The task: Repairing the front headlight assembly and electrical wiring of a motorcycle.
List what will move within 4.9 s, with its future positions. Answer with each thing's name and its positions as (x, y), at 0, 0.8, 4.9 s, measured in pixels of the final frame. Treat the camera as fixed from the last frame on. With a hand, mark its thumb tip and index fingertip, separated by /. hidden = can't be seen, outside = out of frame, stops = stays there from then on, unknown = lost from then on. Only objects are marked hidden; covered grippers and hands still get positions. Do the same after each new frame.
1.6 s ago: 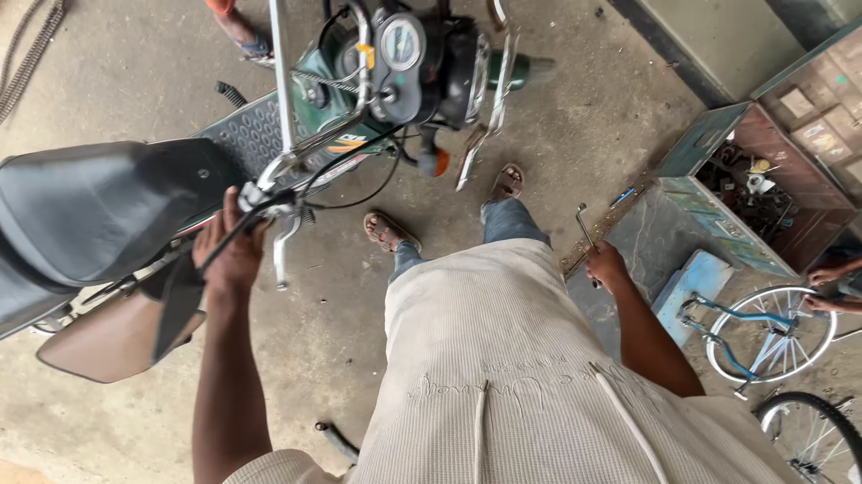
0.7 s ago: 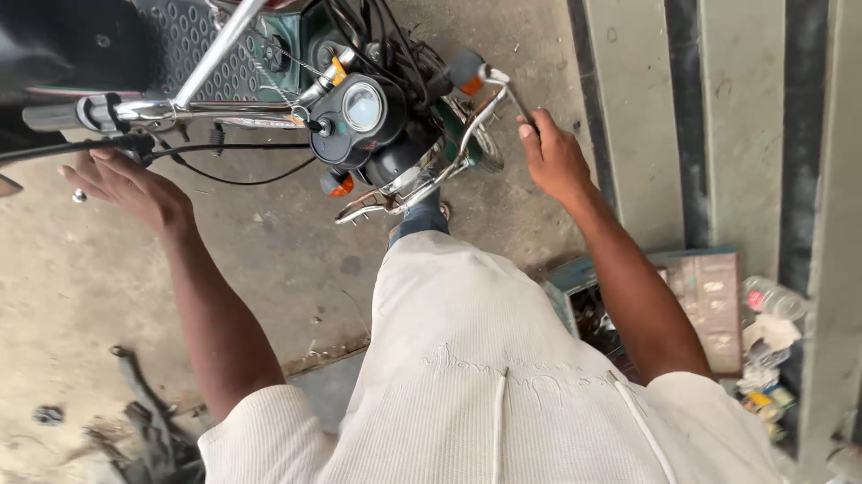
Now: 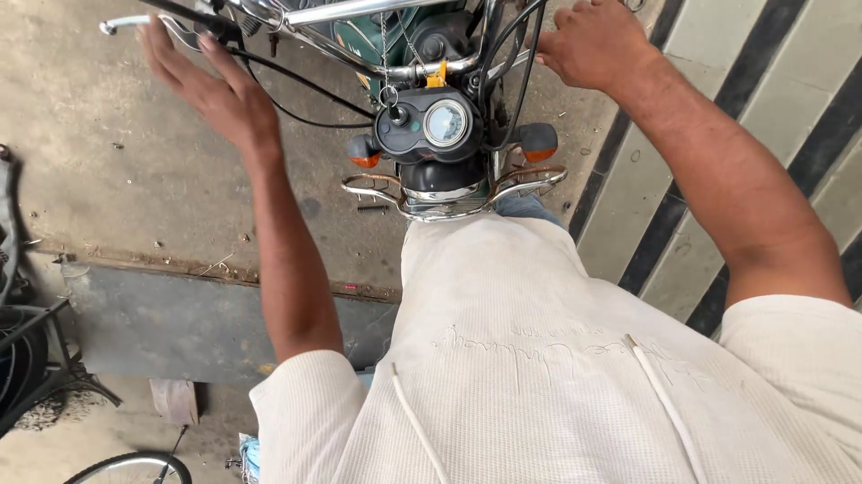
green motorcycle: (428, 132) (445, 128) (413, 144)
left hand: (199, 45)/(152, 20) (472, 75)/(462, 48) (423, 211)/(427, 177)
right hand: (538, 60)/(546, 43) (530, 61)/(553, 40) (564, 99)/(566, 87)

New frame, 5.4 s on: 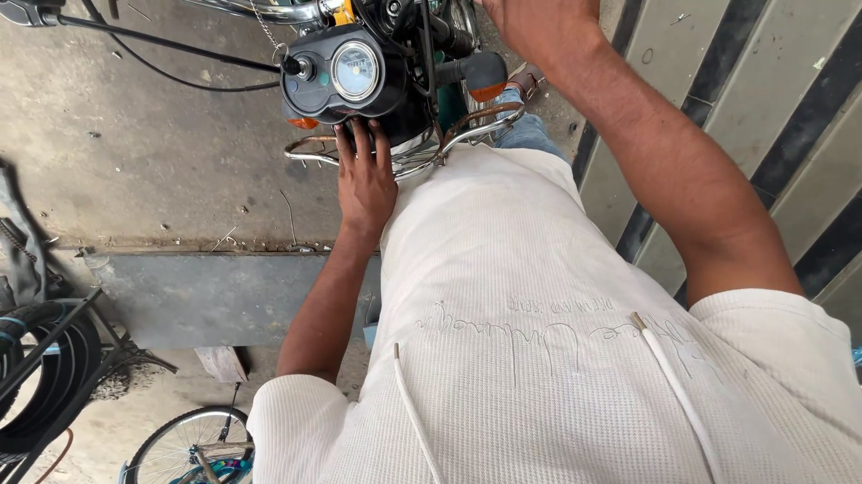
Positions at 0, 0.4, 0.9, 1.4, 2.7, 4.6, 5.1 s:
green motorcycle: (353, 87) (354, 86) (360, 80) (363, 77) (408, 67) (111, 109) (111, 109)
steel offset ring spanner: hidden hidden hidden hidden (591, 306) hidden outside
left hand: (376, 160)/(372, 118) (374, 154)/(371, 118) (379, 164)/(375, 117) (366, 159)/(382, 118) (432, 153)/(427, 105) outside unknown
right hand: (508, 3)/outside (543, 29)/outside (523, 11)/outside (629, 47)/(644, 63) (617, 286)/(611, 293) unknown

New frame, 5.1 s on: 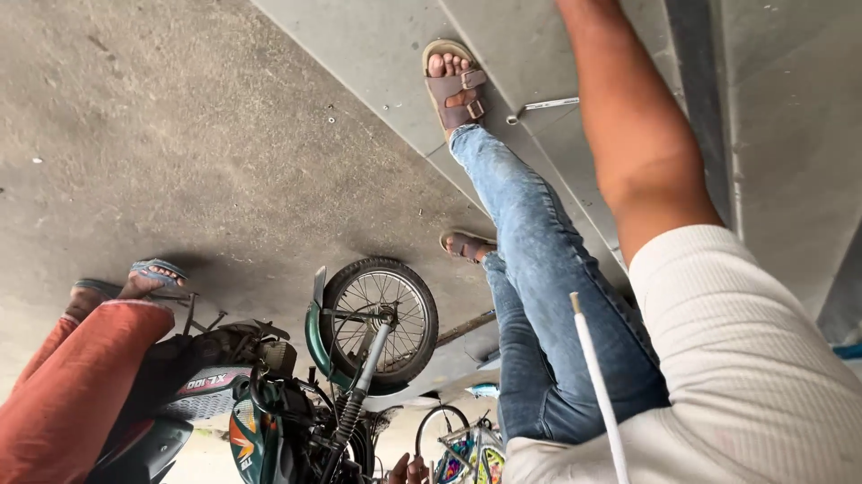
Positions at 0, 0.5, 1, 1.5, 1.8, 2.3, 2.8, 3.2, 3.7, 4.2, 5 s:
green motorcycle: (276, 423) (276, 423) (276, 423) (276, 423) (276, 423) (276, 423) (276, 423) outside outside stops
long chrome ring spanner: hidden (430, 300) outside (460, 476) (377, 476) (368, 467) (360, 459) (359, 456) (356, 470) (357, 470) (368, 444)

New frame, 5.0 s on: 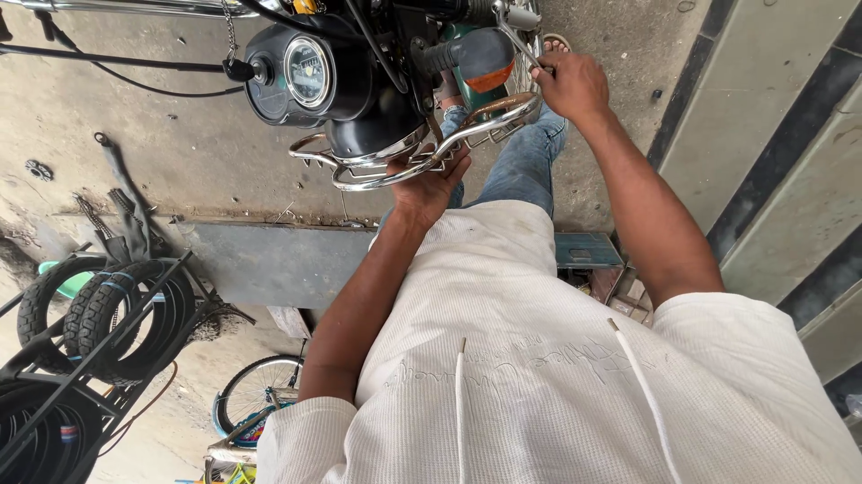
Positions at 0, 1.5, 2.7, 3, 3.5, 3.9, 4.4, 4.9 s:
green motorcycle: (343, 87) (338, 79) (336, 77) (340, 80) (340, 83) (341, 88) (367, 72) (368, 69)
long chrome ring spanner: (520, 44) (449, 82) (448, 81) (449, 80) (468, 65) hidden hidden hidden
left hand: (398, 142)/(436, 147) (368, 191)/(346, 185) (430, 158)/(380, 121) (403, 195)/(350, 170) (390, 197)/(325, 175) (380, 195)/(331, 169) (406, 177)/(379, 169) (412, 174)/(384, 171)
right hand: (531, 72)/(534, 66) (475, 70)/(479, 62) (475, 74)/(475, 57) (477, 73)/(477, 36) (484, 50)/(492, 23) (539, 16)/(543, 58) (480, 94)/(465, 109) (479, 80)/(471, 101)

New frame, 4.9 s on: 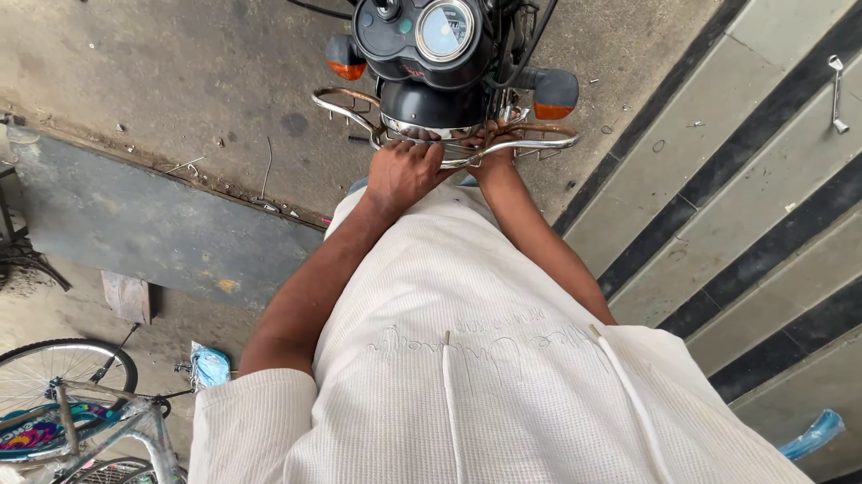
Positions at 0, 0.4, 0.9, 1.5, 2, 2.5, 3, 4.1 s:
green motorcycle: (431, 60) (434, 62) (447, 58) (442, 58) (447, 59) (470, 73) (501, 71) (474, 12)
long chrome ring spanner: hidden hidden hidden hidden hidden (587, 163) (647, 184) (596, 154)
left hand: (452, 165)/(429, 153) (457, 164)/(429, 153) (463, 185)/(430, 147) (459, 192)/(431, 146) (350, 122)/(343, 124) (445, 141)/(412, 87) (498, 120)/(452, 79) (475, 126)/(451, 103)
right hand: (503, 113)/(496, 127) (500, 115)/(494, 129) (498, 112)/(493, 122) (496, 107)/(485, 115) (521, 115)/(492, 115) (587, 161)/(573, 169) (639, 183)/(624, 190) (583, 166)/(567, 167)

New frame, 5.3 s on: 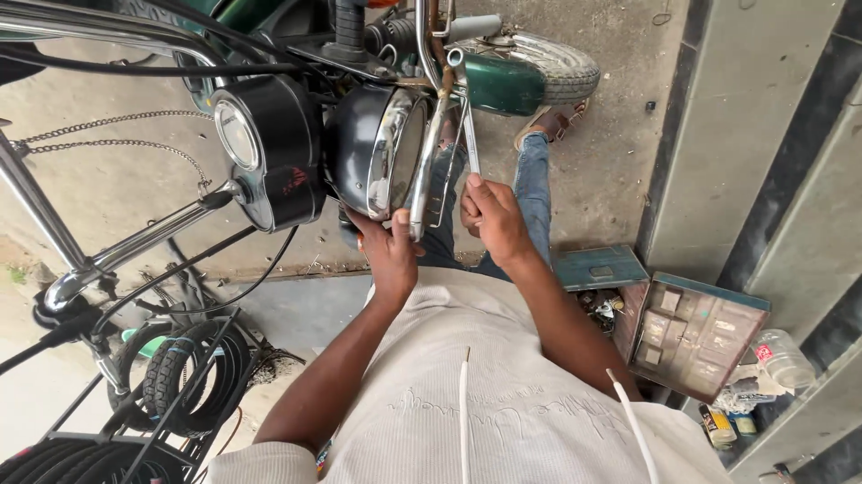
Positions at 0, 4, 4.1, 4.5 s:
green motorcycle: (317, 141) (288, 155) (291, 158) (303, 172)
long chrome ring spanner: (470, 132) (658, 279) (679, 289) (694, 251)
left hand: (401, 208)/(346, 201) (445, 107)/(412, 122) unknown
right hand: (495, 175)/(488, 201) (638, 280)/(614, 294) (661, 287)/(637, 300) (689, 267)/(668, 289)

